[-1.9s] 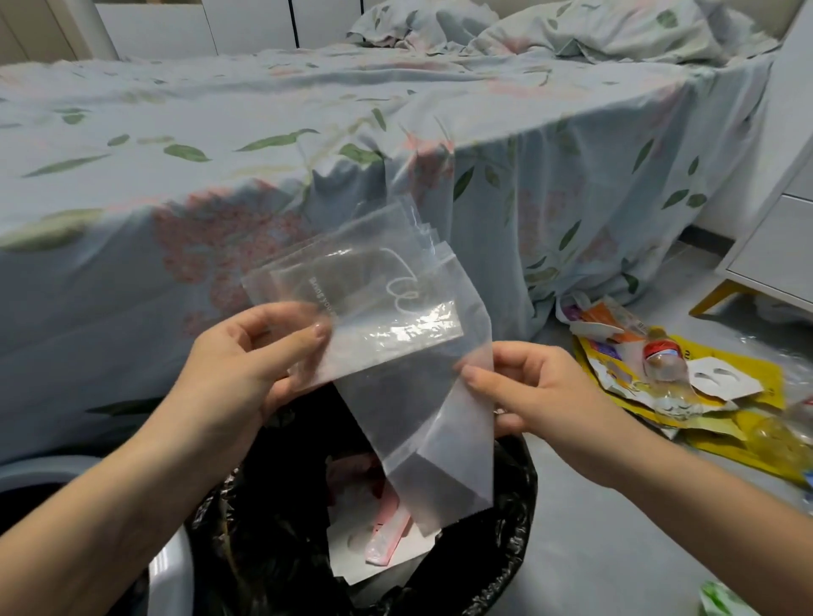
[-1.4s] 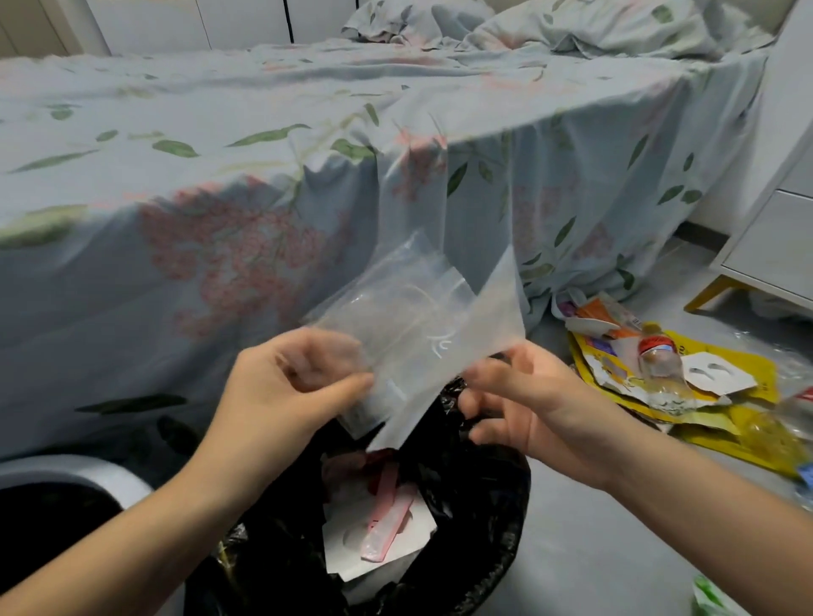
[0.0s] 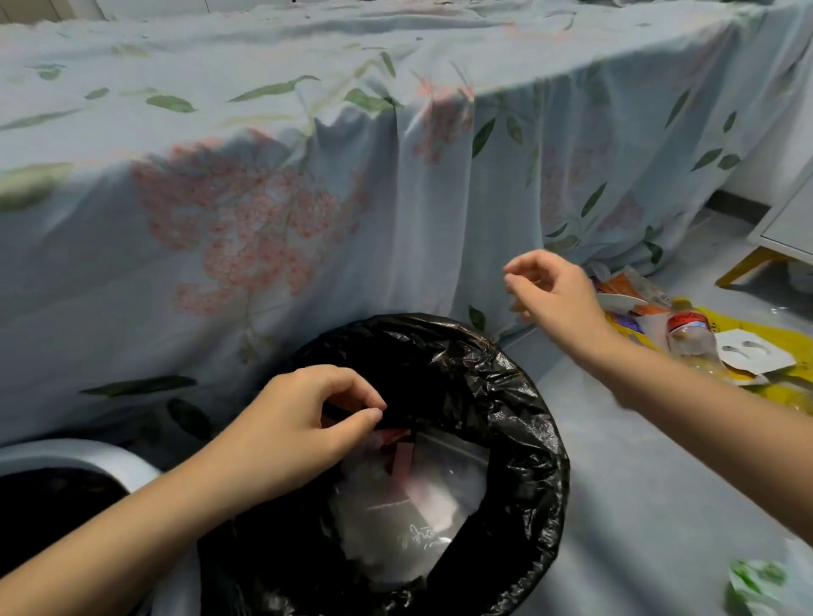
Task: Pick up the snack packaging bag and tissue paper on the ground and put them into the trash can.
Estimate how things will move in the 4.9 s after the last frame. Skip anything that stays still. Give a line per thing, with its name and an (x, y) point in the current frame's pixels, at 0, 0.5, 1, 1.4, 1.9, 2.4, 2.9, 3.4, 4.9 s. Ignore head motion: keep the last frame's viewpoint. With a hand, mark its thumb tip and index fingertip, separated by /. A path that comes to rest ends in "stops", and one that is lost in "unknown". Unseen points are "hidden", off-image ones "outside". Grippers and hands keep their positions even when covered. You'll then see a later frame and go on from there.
white tissue paper: hidden (553, 364) (553, 364) (552, 322) (480, 396) (372, 465) (431, 487) stops
white plastic bag with green print: (772, 584) (772, 584) (772, 584) (772, 584) (772, 584) (772, 584) (772, 584) outside outside
left hand: (381, 412)/(386, 415) (415, 449)/(417, 443) (421, 441)/(425, 438) (442, 426)/(450, 408) (519, 424)/(507, 377) (371, 458)/(375, 435) (593, 370)/(580, 376) (673, 452)/(632, 437) outside

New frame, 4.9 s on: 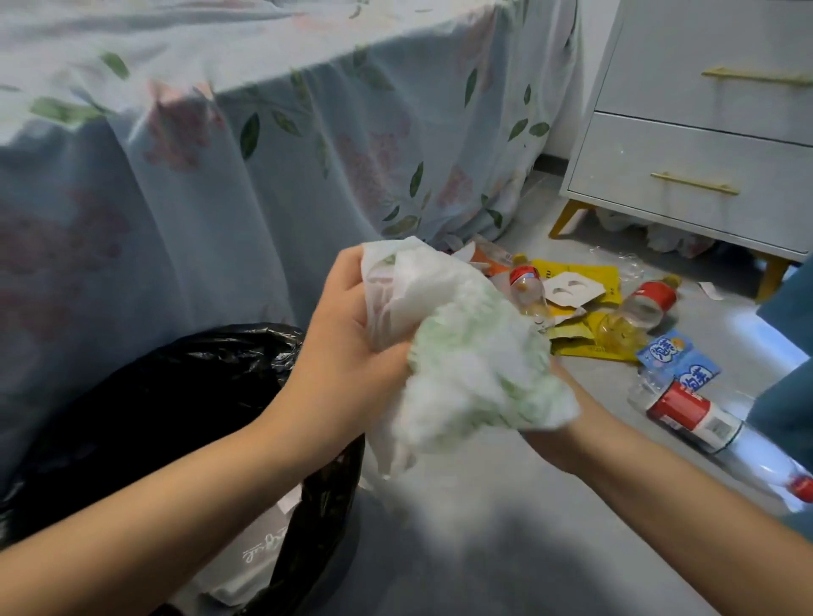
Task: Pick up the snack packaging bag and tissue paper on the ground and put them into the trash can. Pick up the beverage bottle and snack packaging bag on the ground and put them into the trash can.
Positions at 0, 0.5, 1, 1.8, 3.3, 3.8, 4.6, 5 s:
white plastic bag with green print: (457, 349) (457, 347) (360, 382) (200, 557) (240, 471) stops
water bottle with red cap: (711, 429) (711, 429) (711, 429) (711, 429) (699, 422) (610, 444) (574, 377) (584, 384)
left hand: (475, 329)/(475, 269) (410, 363)/(419, 354) (403, 428)/(400, 315) (235, 541)/(224, 501) (554, 419)/(544, 414) (564, 462)/(570, 363) (603, 415)/(562, 412) (612, 415)/(567, 417)

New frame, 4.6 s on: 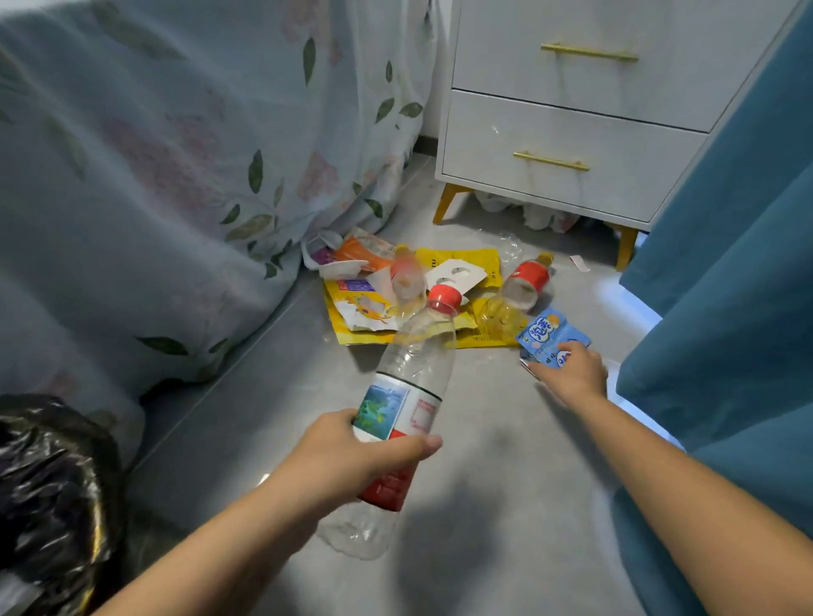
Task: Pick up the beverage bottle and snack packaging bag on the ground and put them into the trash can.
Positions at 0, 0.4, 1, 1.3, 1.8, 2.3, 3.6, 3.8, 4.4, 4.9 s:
water bottle with red cap: (396, 419) (416, 419) (408, 434) (397, 438) (278, 335) hidden hidden hidden hidden hidden
blue snack bag: (553, 338) (548, 355) (483, 415) (498, 444) (459, 442) (75, 453) outside outside outside outside
left hand: (448, 446)/(417, 440) (464, 438)/(430, 438) (452, 448)/(422, 450) (443, 448)/(414, 451) (347, 382)/(348, 370) unknown
right hand: (528, 362)/(557, 352) (525, 385)/(539, 366) (490, 447)/(471, 379) (489, 479)/(475, 412) (433, 421)/(438, 421) outside outside outside outside (365, 311)/(367, 299)

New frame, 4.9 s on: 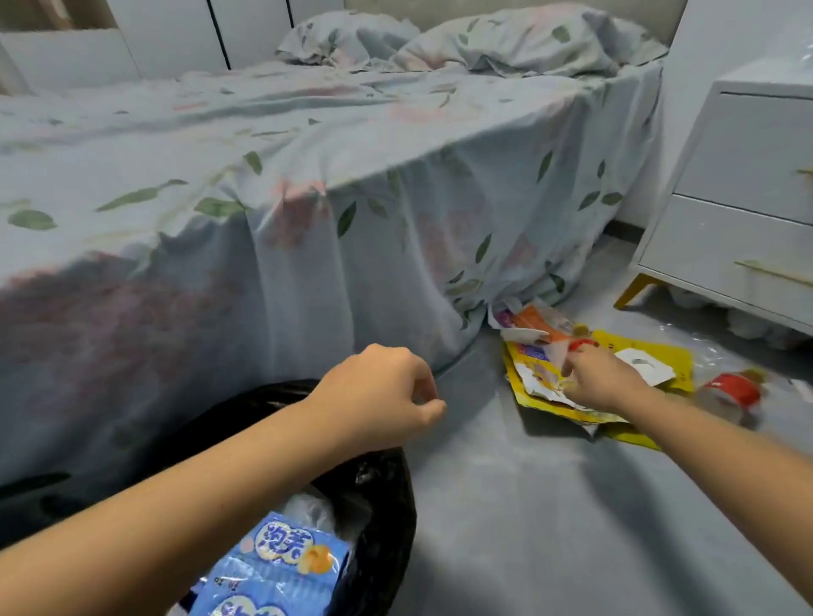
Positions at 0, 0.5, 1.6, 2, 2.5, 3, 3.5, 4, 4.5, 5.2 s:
blue snack bag: (273, 569) (273, 569) (273, 569) (273, 569) (273, 569) (273, 569) (273, 569) (273, 569) (287, 537) (225, 599)
large yellow snack bag: (549, 385) (555, 386) (560, 382) (503, 384) (471, 454) (447, 420) (390, 422) (308, 473) (336, 475) (332, 541)
black trash can liner: (286, 502) (286, 502) (286, 502) (286, 502) (286, 502) (286, 502) (286, 502) (286, 502) (286, 502) (268, 542)
left hand: (446, 400)/(436, 404) (474, 418)/(471, 412) (465, 414)/(420, 342) (454, 370)/(452, 335) (440, 350)/(429, 344) (391, 333)/(354, 331) (259, 468)/(243, 478) (234, 529)/(211, 536) (225, 531)/(201, 534) (308, 522)/(315, 459)
right hand: (559, 384)/(560, 373) (532, 414)/(545, 364) (600, 317)/(595, 320) (583, 290)/(565, 294) (495, 394)/(471, 415) (490, 417)/(485, 381) (394, 398)/(394, 357) (268, 456)/(233, 446) (311, 470)/(316, 443) (354, 445)/(380, 420)

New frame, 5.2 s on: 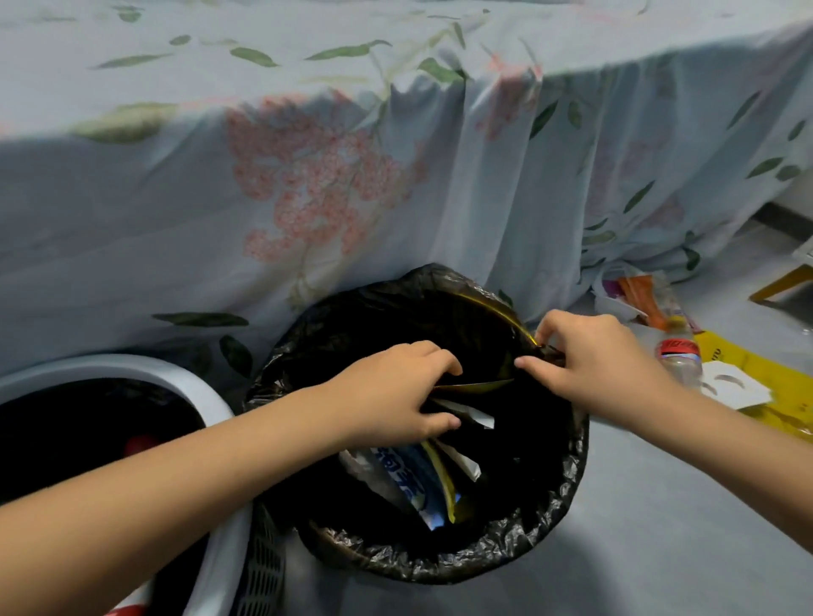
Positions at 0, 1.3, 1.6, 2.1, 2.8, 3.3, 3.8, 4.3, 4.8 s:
large yellow snack bag: (455, 445) (425, 467) (424, 470) (424, 468) (420, 458) stops
black trash can liner: (419, 425) (451, 427) (438, 423) (438, 429) (430, 410) stops
white plastic pouch with barcode: (636, 388) (636, 388) (636, 388) (636, 388) (616, 360) (613, 362) (735, 321) (668, 301) (417, 353)
left hand: (463, 417)/(465, 364) (465, 437)/(468, 423) (465, 429)/(470, 421) (462, 432)/(465, 426) (580, 338)/(555, 347) (576, 338)/(528, 347) (719, 347)/(653, 254) (600, 303)/(625, 293) (368, 408)/(353, 395)
right hand: (510, 359)/(538, 342) (501, 278)/(499, 292) (479, 277)/(488, 280) (496, 310)/(496, 328) (581, 418)/(599, 376) (607, 396)/(597, 385) (784, 314)/(794, 303) (720, 279)/(684, 237) (430, 360)/(440, 324)

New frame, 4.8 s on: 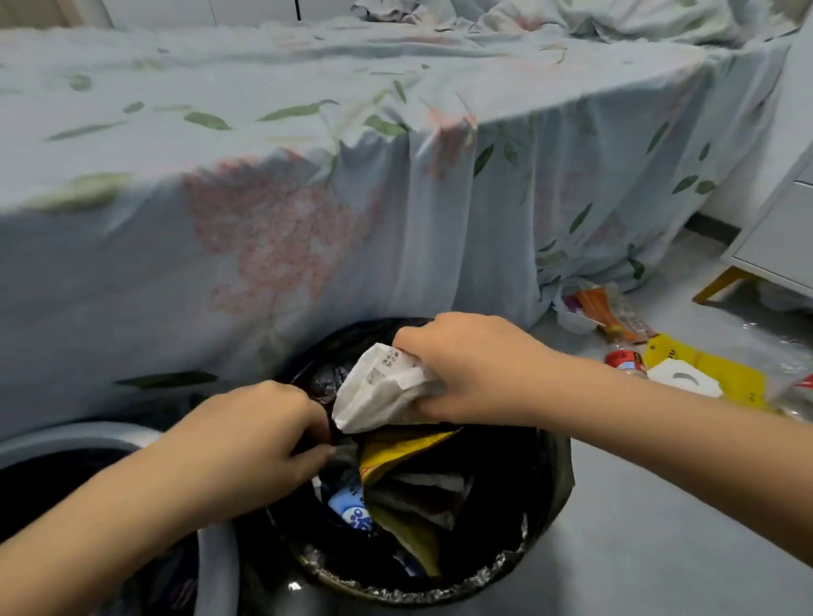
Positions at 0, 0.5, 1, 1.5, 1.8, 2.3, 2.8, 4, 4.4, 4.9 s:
white plastic pouch with barcode: (385, 387) (395, 451) (399, 429) stops
cola bottle with yellow cap: (625, 365) (625, 365) (625, 365) (625, 365) (641, 382) (701, 278) (497, 296) outside outside hidden
left hand: (342, 448)/(327, 437) (277, 461)/(279, 437) (511, 351)/(508, 346) (559, 378)/(526, 382) (559, 377)/(530, 382) (653, 274)/(579, 242) (490, 183)/(447, 183) (12, 570)/outside (36, 493)/(13, 439) (514, 352)/(500, 335)
right hand: (400, 393)/(405, 357) (385, 476)/(426, 441) (590, 334)/(598, 349) (638, 400)/(677, 403) (604, 402)/(629, 419) (658, 326)/(610, 338) (591, 363)/(538, 347) (387, 468)/(387, 441) (367, 469)/(368, 437) (557, 340)/(568, 332)

